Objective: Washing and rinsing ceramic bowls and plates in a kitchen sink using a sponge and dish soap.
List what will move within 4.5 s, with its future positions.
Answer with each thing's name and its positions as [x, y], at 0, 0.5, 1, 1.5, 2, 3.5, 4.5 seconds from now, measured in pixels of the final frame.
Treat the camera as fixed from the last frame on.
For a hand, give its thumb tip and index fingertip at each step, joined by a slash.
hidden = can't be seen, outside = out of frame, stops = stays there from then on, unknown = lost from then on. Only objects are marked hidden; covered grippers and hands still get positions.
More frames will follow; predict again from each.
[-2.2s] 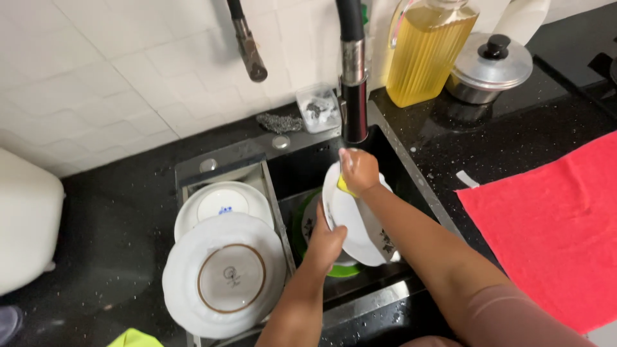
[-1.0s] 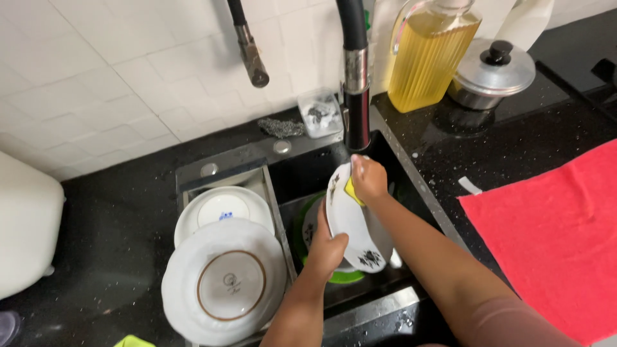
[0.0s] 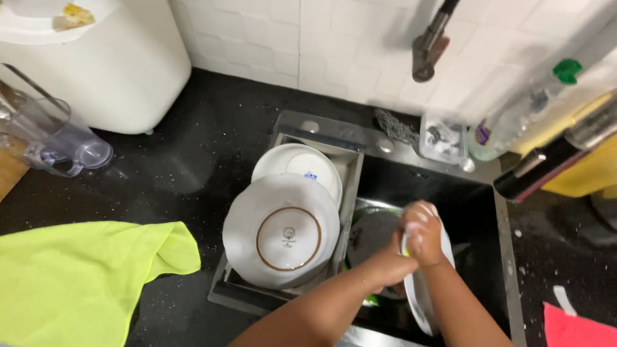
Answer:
white plate with black flowers: [424, 275] [433, 261] [434, 251] [428, 236] [418, 233] [425, 236] [428, 250]
yellow and green sponge: [409, 248] [416, 232] [437, 224] [441, 228] [416, 263] [451, 233] [427, 211]
left hand: [418, 263]/[412, 223] [409, 265]/[406, 225] [417, 265]/[416, 220] [409, 256]/[403, 208] [394, 234]/[387, 212] [387, 214]/[399, 216] [409, 226]/[414, 233]
right hand: [409, 223]/[405, 224] [425, 202]/[423, 203] [453, 196]/[447, 203] [451, 200]/[470, 184] [413, 290]/[404, 248] [456, 235]/[475, 202] [443, 202]/[446, 189]

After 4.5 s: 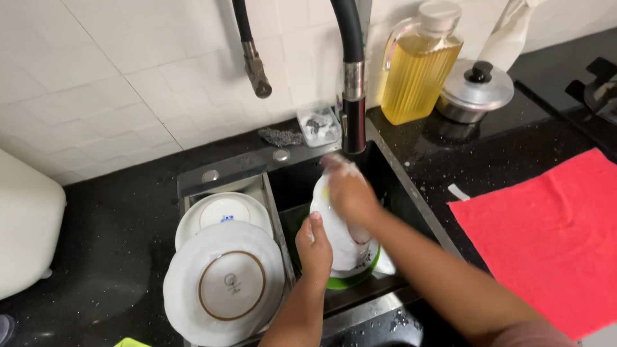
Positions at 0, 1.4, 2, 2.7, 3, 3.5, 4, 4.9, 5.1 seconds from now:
white plate with black flowers: [342, 222] [341, 222] [337, 204] [352, 215] [356, 221] [337, 201] [330, 194] [345, 222] [350, 224]
yellow and green sponge: [327, 192] [313, 191] [322, 228] [330, 195] [334, 199] [374, 215] [337, 230] [322, 128] [322, 128]
left hand: [317, 213]/[327, 215] [304, 215]/[316, 207] [290, 220]/[307, 210] [318, 215]/[331, 222] [322, 218]/[333, 222] [300, 218]/[314, 216] [310, 213]/[321, 213] [318, 212]/[329, 214] [328, 213]/[336, 223]
right hand: [332, 179]/[331, 167] [313, 183]/[307, 163] [327, 253]/[309, 227] [340, 183]/[328, 171] [336, 190]/[328, 183] [379, 208]/[363, 206] [341, 214]/[349, 186] [274, 78]/[268, 61] [258, 66]/[254, 60]

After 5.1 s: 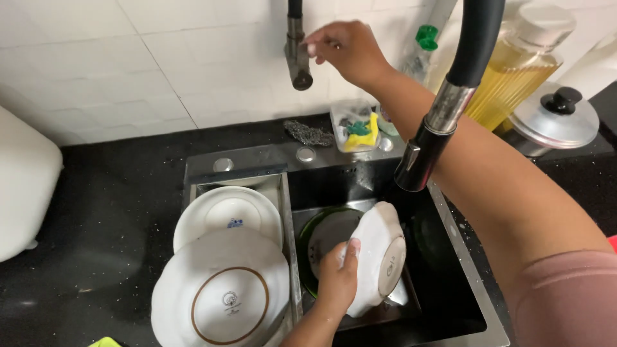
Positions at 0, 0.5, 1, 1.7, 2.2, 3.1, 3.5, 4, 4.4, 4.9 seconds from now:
white plate with black flowers: [378, 258] [379, 257] [371, 259] [368, 272] [369, 265] [368, 255] [362, 248] [384, 250] [394, 256] [398, 252]
metal faucet lever: [303, 55] [308, 58] [303, 67] stops
left hand: [355, 241]/[361, 251] [359, 240]/[365, 247] [353, 239]/[361, 244] [349, 240]/[356, 241] [343, 248]/[349, 249] [329, 241]/[345, 238] [317, 241]/[333, 236] [327, 239]/[330, 236] [415, 228]/[395, 200] [399, 208]/[376, 189]
right hand: [309, 52]/[305, 44] [315, 51]/[311, 52] [336, 153]/[348, 158] [354, 236]/[357, 220] [363, 221]/[378, 195] [382, 216]/[383, 200] [396, 222]/[398, 210] [440, 237]/[418, 230] [422, 246]/[410, 240] [424, 247]/[414, 240]

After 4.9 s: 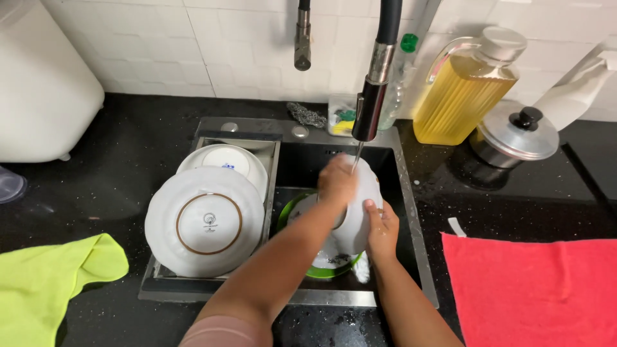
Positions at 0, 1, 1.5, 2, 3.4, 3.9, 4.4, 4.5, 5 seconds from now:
white plate with black flowers: [350, 205] [368, 184] [343, 188] [345, 212] [340, 205] [339, 210] [334, 207] [332, 204] [336, 186]
left hand: [357, 169]/[343, 154] [348, 187]/[350, 185] [308, 177]/[311, 173] [300, 194]/[315, 200] [298, 188]/[314, 195] [301, 189]/[311, 193] [298, 188]/[308, 187] [296, 188]/[301, 184] [298, 187]/[309, 183]
right hand: [370, 201]/[365, 199] [375, 199]/[375, 196] [319, 222]/[323, 201] [305, 196]/[311, 164] [317, 186]/[323, 156] [317, 176]/[316, 154] [333, 173]/[342, 160] [346, 176]/[359, 172] [340, 213]/[344, 205]

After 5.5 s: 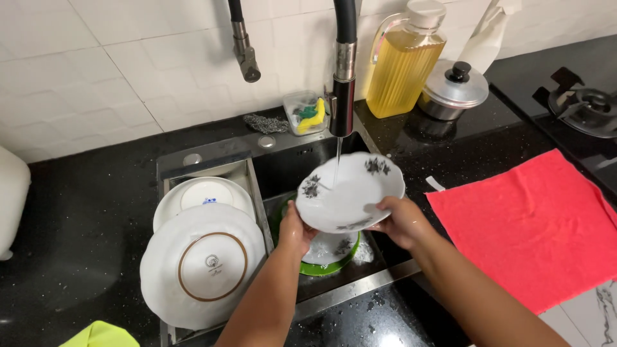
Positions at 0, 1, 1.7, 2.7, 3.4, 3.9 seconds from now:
white plate with black flowers: [350, 192] [353, 176] [286, 200] [203, 261] [197, 260] [197, 260]
left hand: [291, 202]/[308, 201] [312, 207]/[308, 196] [268, 196]/[264, 182] [160, 277]/[168, 259] [259, 126]/[256, 100] unknown
right hand: [381, 204]/[379, 194] [371, 208]/[387, 177] [339, 249]/[338, 210] [343, 237]/[337, 208] [344, 232]/[339, 206] [349, 228]/[346, 203]

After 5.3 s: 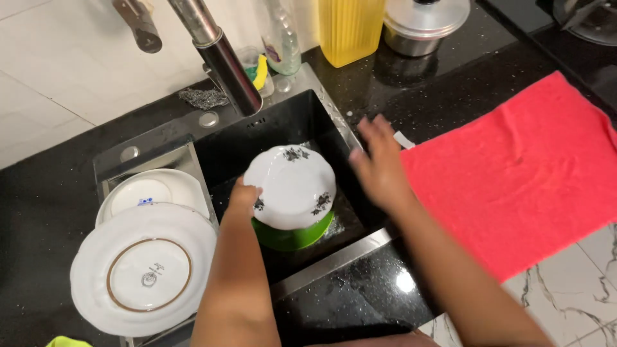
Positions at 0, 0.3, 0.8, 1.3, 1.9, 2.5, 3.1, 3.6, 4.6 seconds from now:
white plate with black flowers: [290, 186] [283, 171] [273, 171] [268, 185] [280, 209] [256, 183] [251, 171] stops
yellow and green sponge: [257, 72] [257, 72] [257, 72] [257, 72] [257, 72] [237, 89] [235, 86] [277, 148] [259, 141]
left hand: [262, 190]/[256, 175] [255, 181]/[246, 170] [244, 185]/[235, 174] [223, 186]/[211, 169] [255, 203]/[239, 180] [260, 202]/[242, 189] [252, 192]/[237, 180] [235, 176]/[241, 170] [226, 179]/[230, 167]
right hand: [355, 154]/[364, 125] [376, 87]/[398, 62] [298, 163]/[294, 131] [319, 163]/[313, 156] [316, 156]/[310, 153] [241, 89]/[228, 75] [235, 85]/[225, 78] [287, 152]/[270, 134] [264, 160]/[260, 126]

